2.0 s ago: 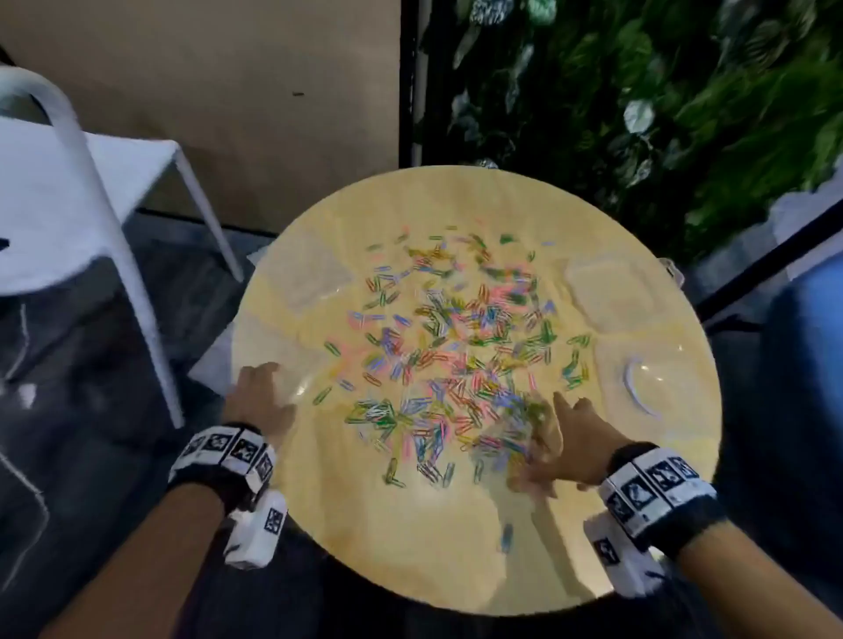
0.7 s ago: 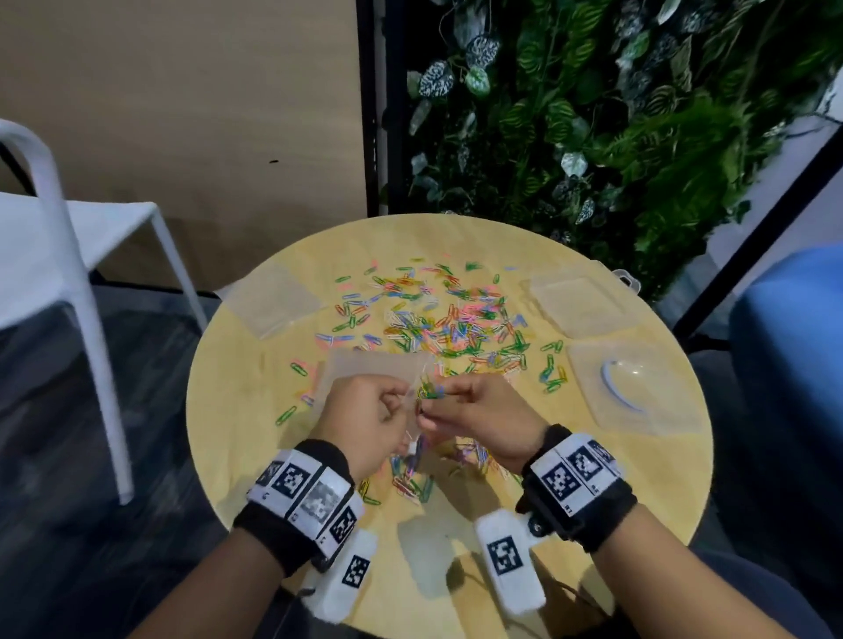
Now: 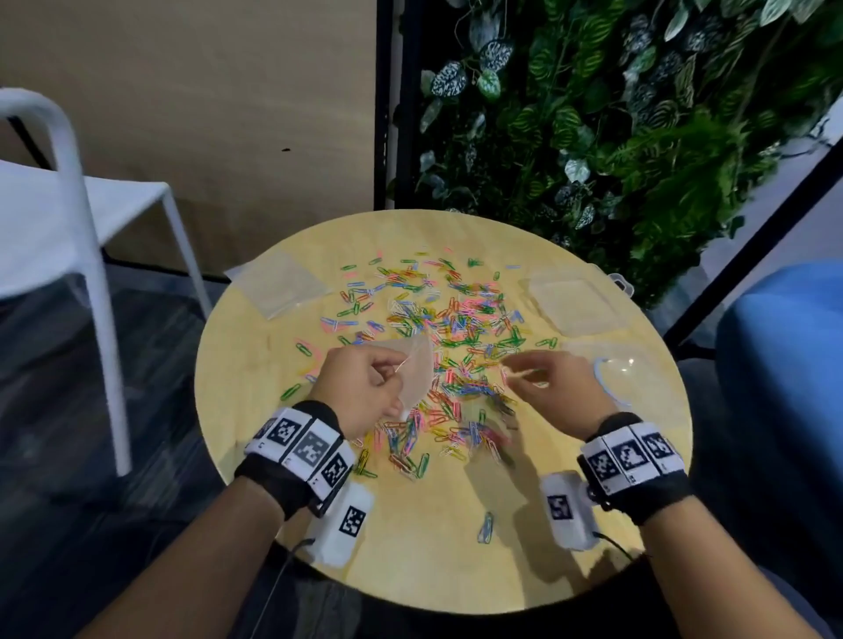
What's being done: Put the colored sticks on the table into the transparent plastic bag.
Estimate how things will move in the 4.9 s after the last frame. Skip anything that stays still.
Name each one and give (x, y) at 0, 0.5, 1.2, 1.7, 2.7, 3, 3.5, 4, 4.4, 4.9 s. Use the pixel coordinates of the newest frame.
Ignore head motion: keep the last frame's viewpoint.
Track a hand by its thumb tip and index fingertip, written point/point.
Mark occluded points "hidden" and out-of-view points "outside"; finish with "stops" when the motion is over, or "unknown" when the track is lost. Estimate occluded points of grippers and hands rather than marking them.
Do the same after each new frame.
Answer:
transparent plastic bag: (406, 372) (398, 374) (398, 373) (404, 388) (379, 353) (386, 351) (412, 371) (421, 374) (403, 353) (415, 363)
left hand: (397, 376)/(404, 359) (390, 377)/(397, 359) (415, 391)/(428, 381) (422, 385)/(436, 368) (356, 351)/(374, 328) (367, 351)/(381, 327) (403, 357)/(415, 340) (413, 364)/(424, 346) (381, 351)/(396, 330) (397, 362)/(410, 341)
right hand: (507, 380)/(503, 366) (454, 451)/(446, 431) (441, 385)/(431, 380) (438, 400)/(427, 409) (394, 426)/(402, 406) (427, 406)/(426, 406) (421, 362)/(414, 364) (433, 364)/(423, 369) (436, 414)/(457, 375) (468, 389)/(465, 390)

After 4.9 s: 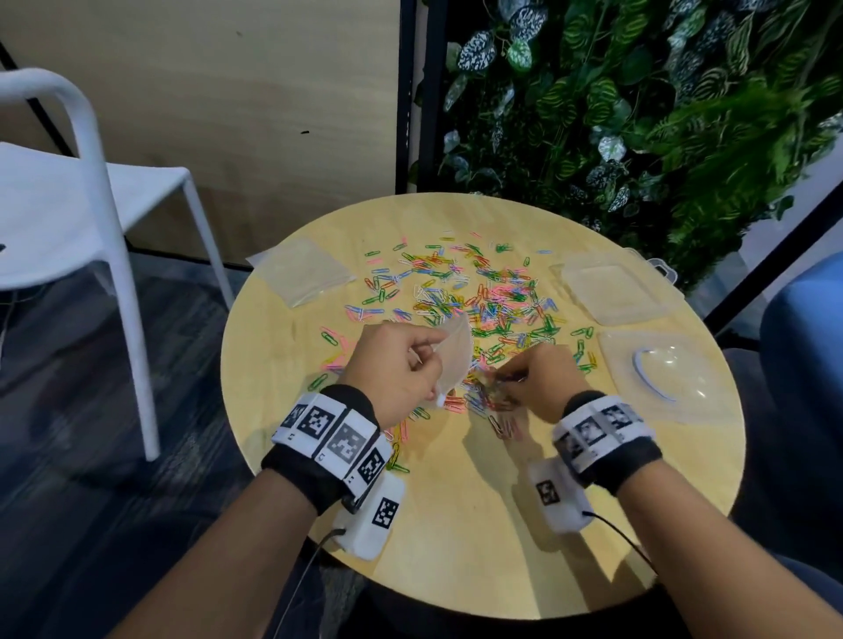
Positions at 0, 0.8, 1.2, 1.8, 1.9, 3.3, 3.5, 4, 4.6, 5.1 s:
transparent plastic bag: (450, 353) (457, 371) (457, 366) (440, 349) (437, 351) (454, 380) (458, 361) stops
left hand: (431, 352)/(444, 330) (448, 357)/(463, 343) (451, 361)/(466, 349) (413, 350)/(430, 329) (410, 350)/(428, 330) (449, 366)/(464, 351) (439, 355)/(453, 335) (432, 354)/(445, 332) stops
right hand: (503, 381)/(499, 381) (468, 381)/(462, 364) (471, 381)/(455, 375) (457, 419)/(486, 375) (446, 412)/(461, 368) (462, 374)/(449, 374) (501, 353)/(492, 341) (461, 430)/(493, 409) (473, 404)/(467, 408) (499, 342)/(484, 340)

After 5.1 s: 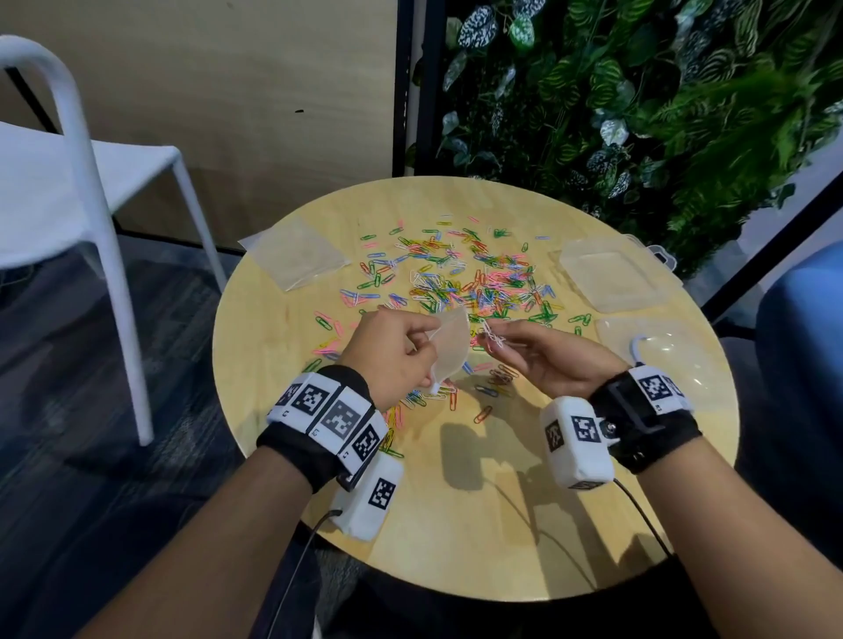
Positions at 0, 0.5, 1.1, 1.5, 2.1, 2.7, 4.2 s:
transparent plastic bag: (448, 345) (443, 350) (280, 306) (288, 343) (347, 365) (325, 370) (331, 337)
left hand: (426, 342)/(437, 318) (431, 329)/(445, 313) (252, 269)/(262, 244) (263, 328)/(288, 308) (342, 337)/(349, 341) (322, 326)/(331, 328) (315, 315)/(327, 317)
right hand: (496, 328)/(480, 326) (465, 344)/(450, 331) (411, 394)/(422, 362) (430, 389)/(415, 393) (376, 347)/(367, 342) (344, 344)/(328, 346) (369, 312)/(366, 298)

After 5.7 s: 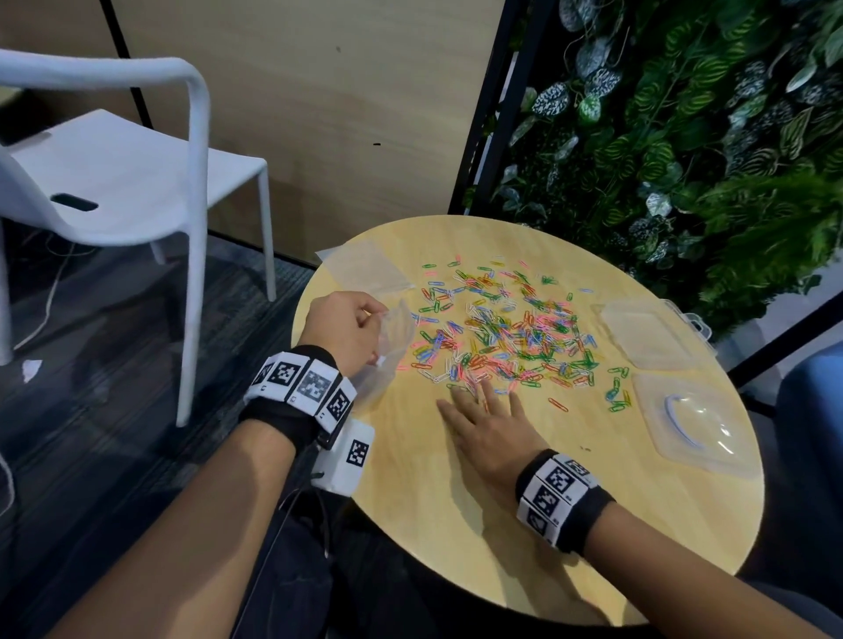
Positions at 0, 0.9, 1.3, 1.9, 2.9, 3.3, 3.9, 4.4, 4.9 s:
transparent plastic bag: (385, 349) (432, 358) (426, 378) (426, 358) (419, 358) (429, 358) (435, 379) (395, 367) (349, 337)
left hand: (373, 315)/(386, 316) (421, 334)/(429, 335) (433, 340)/(442, 343) (417, 331)/(428, 331) (413, 327)/(421, 332) (422, 332)/(430, 335) (440, 347)/(452, 350) (390, 320)/(403, 322) (335, 298)/(348, 298)
right hand: (465, 435)/(443, 394) (461, 343)/(452, 339) (449, 363)/(445, 355) (499, 455)/(537, 400) (498, 378)/(492, 382) (530, 373)/(527, 374) (453, 372)/(449, 363) (451, 328)/(424, 322) (386, 376)/(377, 345)

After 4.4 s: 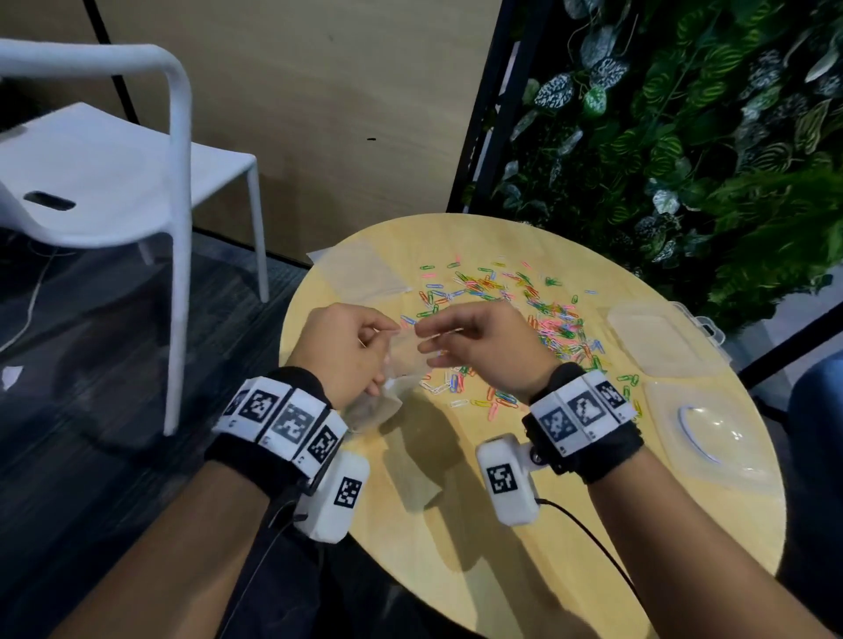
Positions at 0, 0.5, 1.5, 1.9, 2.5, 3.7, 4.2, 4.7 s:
transparent plastic bag: (390, 382) (339, 350) (411, 365) (394, 378) (380, 355) (483, 395) (493, 388) (466, 385)
left hand: (384, 331)/(399, 333) (324, 307)/(338, 307) (394, 342)/(406, 345) (392, 339)/(404, 342) (364, 323)/(379, 326) (480, 360)/(489, 365) (483, 361)/(496, 360) (460, 347)/(476, 348)
right hand: (451, 340)/(422, 334) (382, 388)/(372, 354) (449, 319)/(444, 310) (414, 374)/(404, 355) (462, 339)/(432, 337) (512, 376)/(505, 370) (512, 398)/(510, 374) (536, 370)/(509, 362)

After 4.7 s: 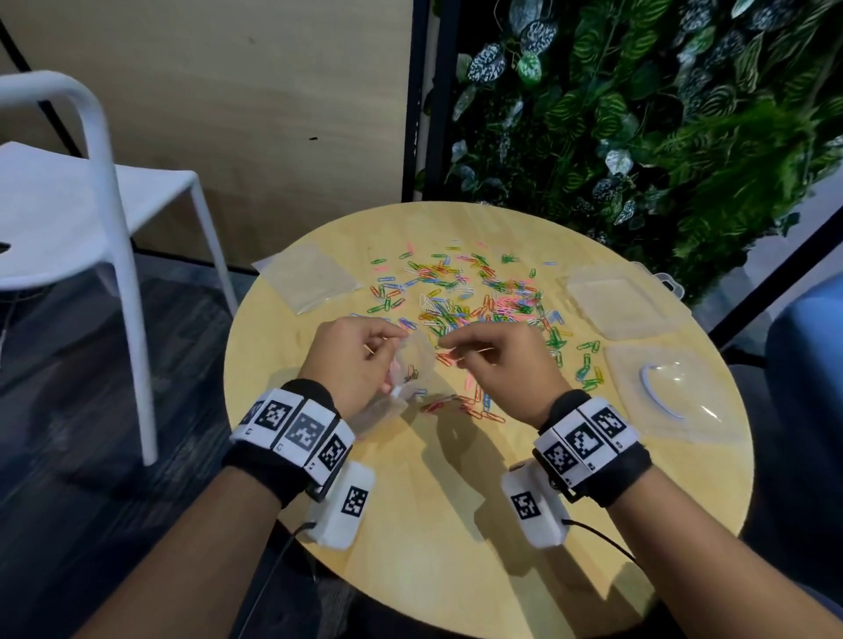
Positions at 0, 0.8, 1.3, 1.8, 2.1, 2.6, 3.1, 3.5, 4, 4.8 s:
transparent plastic bag: (402, 377) (367, 380) (384, 381) (418, 393) (383, 381) (353, 373) (357, 376) (388, 370) (437, 383) (410, 381)
left hand: (392, 339)/(409, 337) (356, 331)/(376, 328) (373, 344)/(391, 340) (419, 361)/(433, 360) (375, 330)/(393, 330) (334, 320)/(351, 319) (342, 325)/(362, 321) (377, 334)/(394, 332) (430, 352)/(446, 351) (398, 334)/(412, 334)
right hand: (471, 352)/(443, 347) (477, 413)/(459, 400) (503, 391)/(494, 394) (446, 388)/(428, 373) (485, 364)/(457, 362) (411, 431)/(399, 390) (489, 379)/(472, 351) (512, 369)/(502, 369) (457, 360)/(448, 360) (512, 344)/(510, 326)

